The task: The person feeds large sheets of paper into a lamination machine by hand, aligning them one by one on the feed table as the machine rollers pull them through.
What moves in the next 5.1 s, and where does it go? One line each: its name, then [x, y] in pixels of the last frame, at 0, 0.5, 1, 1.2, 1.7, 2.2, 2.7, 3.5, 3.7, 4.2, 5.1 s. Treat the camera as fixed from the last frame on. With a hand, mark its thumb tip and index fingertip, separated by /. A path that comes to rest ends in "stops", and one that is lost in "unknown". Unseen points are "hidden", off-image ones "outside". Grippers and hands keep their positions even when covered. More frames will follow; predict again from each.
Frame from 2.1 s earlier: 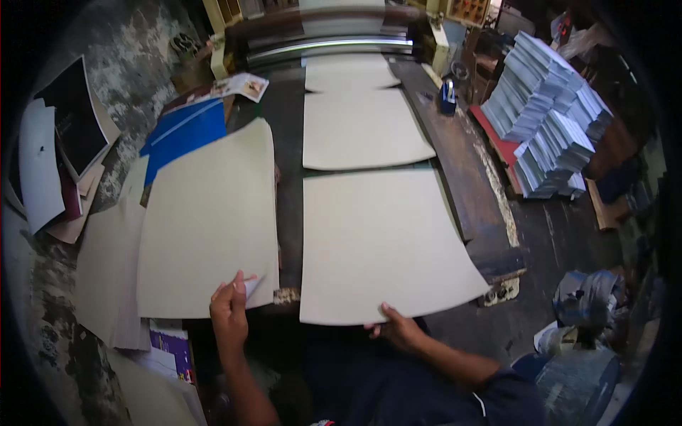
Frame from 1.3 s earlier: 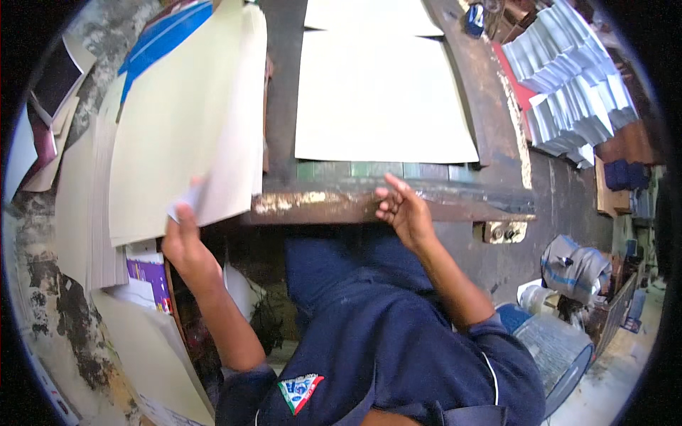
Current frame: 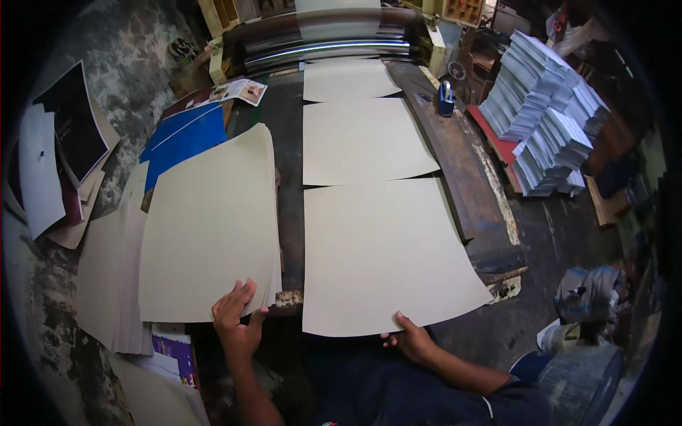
large cream paper sheet: [384, 256] [377, 223] [355, 88] stops
large cream paper sheet: [213, 229] [207, 229] [258, 216] [327, 227] [383, 269] [384, 251] [376, 214] [374, 82] stops
large cream paper sheet: hidden hidden [210, 231] [210, 231] [210, 231] [210, 231] [206, 232] [344, 227] [369, 241] [389, 271] [375, 115]
large cream paper sheet: hidden hidden hidden hidden hidden hidden hidden [183, 245] [183, 245] [209, 233] [230, 234]
left hand: [270, 306]/[252, 287] [243, 292]/[250, 286] [253, 311]/[270, 312] [303, 343]/[307, 338] [274, 304]/[257, 284] [263, 303]/[254, 288] [236, 290]/[245, 284] [318, 345]/[312, 322] [290, 320]/[269, 289] [250, 289]/[255, 285] [257, 287]/[248, 281]
right hand: [398, 312]/[385, 322] [402, 287]/[389, 289] [406, 282]/[393, 273] [409, 286]/[393, 272] [403, 323]/[392, 327] [402, 307]/[388, 314] [402, 266]/[385, 274] [400, 275]/[389, 270] [400, 300]/[392, 303] [398, 332]/[386, 335] [400, 295]/[393, 284]

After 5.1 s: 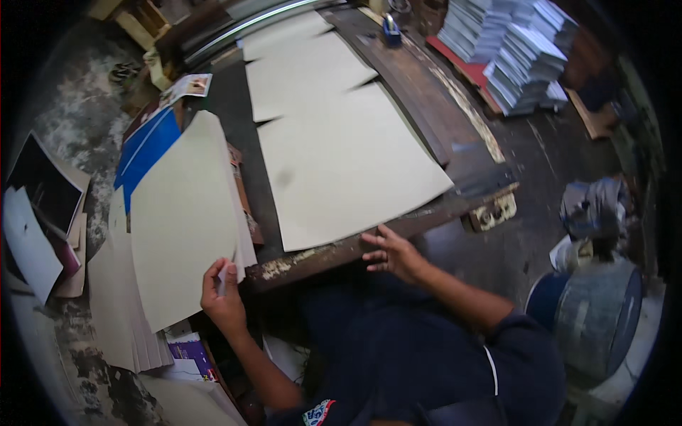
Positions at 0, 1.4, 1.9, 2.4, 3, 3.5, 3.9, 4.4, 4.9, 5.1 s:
large cream paper sheet: [183, 224] [173, 232] [240, 206] [395, 184] [351, 135] [192, 35] stops
large cream paper sheet: hidden hidden hidden [186, 222] [186, 222] [199, 211] [199, 214] [170, 228] [298, 168] [327, 161]
left hand: [230, 266]/[222, 263] [195, 266]/[206, 267] [264, 278]/[263, 267] [253, 283]/[213, 248] [221, 273]/[219, 253] [198, 261]/[197, 255] [196, 258]/[193, 250] [187, 285]/[174, 271] [273, 292]/[248, 259] [247, 287]/[227, 263]
right hand: [381, 238]/[375, 228] [451, 304]/[450, 306] [387, 205]/[367, 208] [354, 233]/[346, 244] [340, 157]/[330, 165] [467, 323]/[460, 331] [459, 350]/[446, 362] [452, 287]/[450, 299] [348, 209]/[344, 217] [346, 209]/[342, 218]

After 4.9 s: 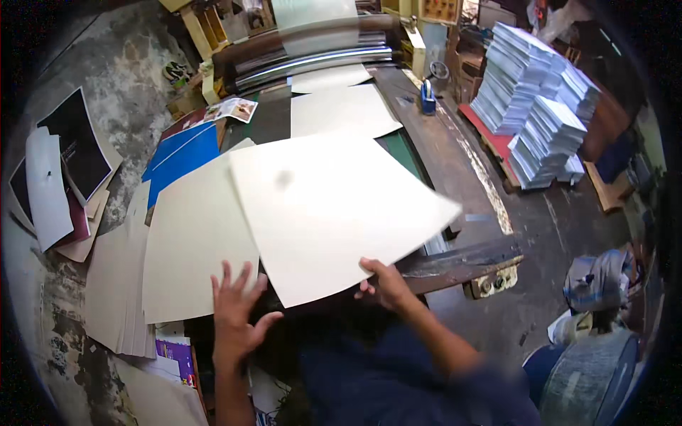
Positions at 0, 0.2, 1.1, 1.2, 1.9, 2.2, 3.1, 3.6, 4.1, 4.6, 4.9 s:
large cream paper sheet: [336, 213] [357, 212] [312, 124] stops
large cream paper sheet: [194, 240] [194, 240] [201, 222] [290, 212] [367, 223] [363, 204] [334, 105] stops
large cream paper sheet: hidden hidden hidden [170, 261] [200, 235] [199, 233] [357, 248] [374, 265] [366, 222] [365, 145] [365, 145]
large cream paper sheet: hidden hidden hidden hidden hidden hidden [201, 236] [201, 236] [196, 238] [187, 235] [208, 214]
left hand: [280, 316]/[267, 280] [257, 306]/[244, 280] [241, 302]/[245, 295] [281, 321]/[286, 310] [224, 279]/[228, 274] [241, 283]/[236, 278] [262, 296]/[244, 281] [246, 286]/[242, 280] [240, 292]/[242, 289] [196, 275]/[210, 273] [218, 291]/[228, 301]
right hand: [364, 259]/[359, 265] [361, 260]/[355, 267] [349, 206]/[334, 212] [349, 240]/[335, 246] [366, 273]/[356, 281] [362, 247]/[350, 258] [383, 300]/[375, 307] [384, 326]/[373, 333] [383, 272]/[366, 280] [385, 270]/[381, 261] [385, 266]/[375, 258]

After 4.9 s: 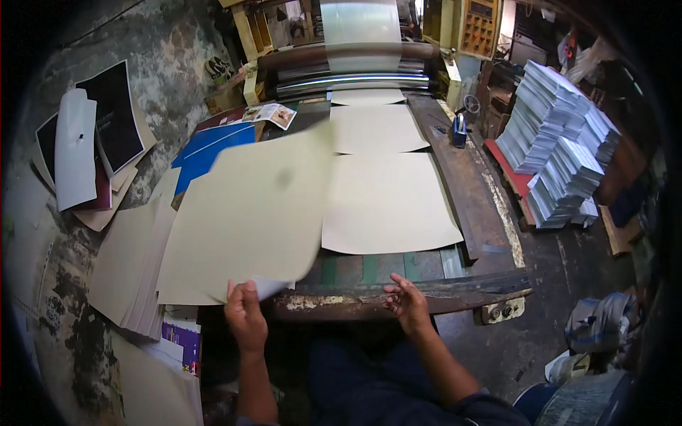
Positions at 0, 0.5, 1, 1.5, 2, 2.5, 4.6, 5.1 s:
large cream paper sheet: [256, 208] [380, 267] [416, 286] [476, 283] stops
large cream paper sheet: hidden [239, 226] [254, 228] [258, 208] [238, 187] [233, 193] [375, 195] [366, 106]
large cream paper sheet: hidden hidden hidden hidden hidden hidden [223, 217] [357, 252]
left hand: [247, 283]/[254, 294] [283, 300]/[273, 279] [237, 275]/[239, 275] [238, 264]/[233, 258] [215, 253]/[214, 248] [232, 262]/[234, 260] [220, 266]/[224, 260] [286, 309]/[292, 293]
right hand: [404, 283]/[394, 275] [397, 320]/[389, 323] [390, 328]/[374, 334] [435, 320]/[425, 313] outside [440, 423]/outside [384, 223]/[374, 227] [378, 294]/[367, 304]

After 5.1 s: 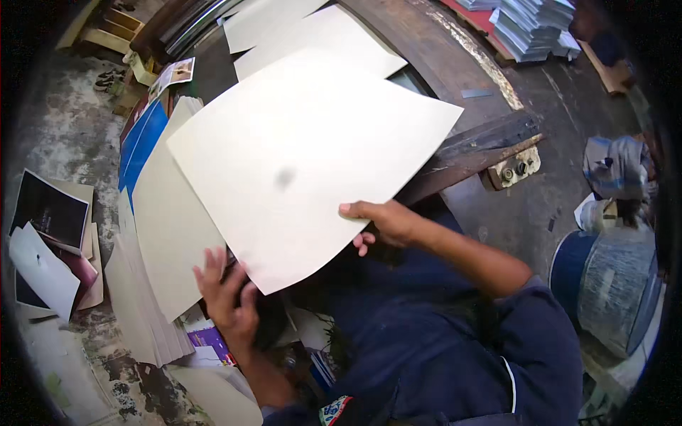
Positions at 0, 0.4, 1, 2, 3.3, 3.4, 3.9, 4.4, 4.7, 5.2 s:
large cream paper sheet: [309, 160] [373, 180] [278, 21] stops
large cream paper sheet: [170, 229] [170, 229] [181, 181] [180, 153] [341, 111] [341, 105] [316, 87] stops
left hand: [247, 278]/[240, 261] [215, 269]/[198, 265] [171, 266]/[166, 252] [151, 240]/[145, 227] [279, 189]/[284, 184] [278, 180]/[283, 172] [272, 235]/[263, 208] [244, 267]/[213, 225] [223, 271]/[215, 243] [247, 277]/[253, 274]
right hand: [343, 208]/[340, 222] [364, 237]/[348, 258] [452, 227]/[437, 239] [490, 332]/[480, 319] [478, 318]/[489, 290] [479, 320]/[490, 295] [476, 332]/[489, 294] [482, 303]/[478, 289] [491, 310]/[493, 311] [350, 188]/[337, 191]

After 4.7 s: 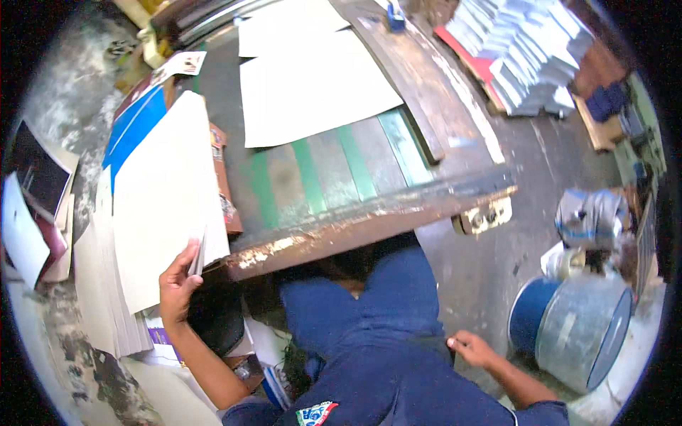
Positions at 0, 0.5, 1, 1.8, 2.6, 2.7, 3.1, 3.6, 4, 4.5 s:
large cream paper sheet: [160, 202] [174, 187] [300, 167] [290, 102] [163, 70] stops
large cream paper sheet: hidden [115, 278] [130, 224] [122, 223] [307, 219] [300, 204] [294, 156] [180, 112] stops
large cream paper sheet: hidden hidden hidden hidden [145, 212] [145, 212] [132, 213] [308, 180] [350, 219] [349, 222]
left hand: [198, 273]/[193, 244] [225, 284]/[231, 282] [201, 267]/[200, 255] [214, 270]/[212, 259] [216, 269]/[198, 235] [198, 260]/[197, 238] [159, 260]/[178, 248] [239, 309]/[243, 280] [206, 263]/[196, 249] [191, 259]/[198, 271]
right hand: [449, 341]/[450, 342] [334, 215]/[319, 215] [328, 228]/[325, 235] [326, 146]/[312, 157] [347, 270]/[338, 278] [346, 252]/[334, 263] [347, 211]/[337, 214] [360, 229]/[352, 232] [372, 277]/[363, 284] [376, 289]/[365, 296]

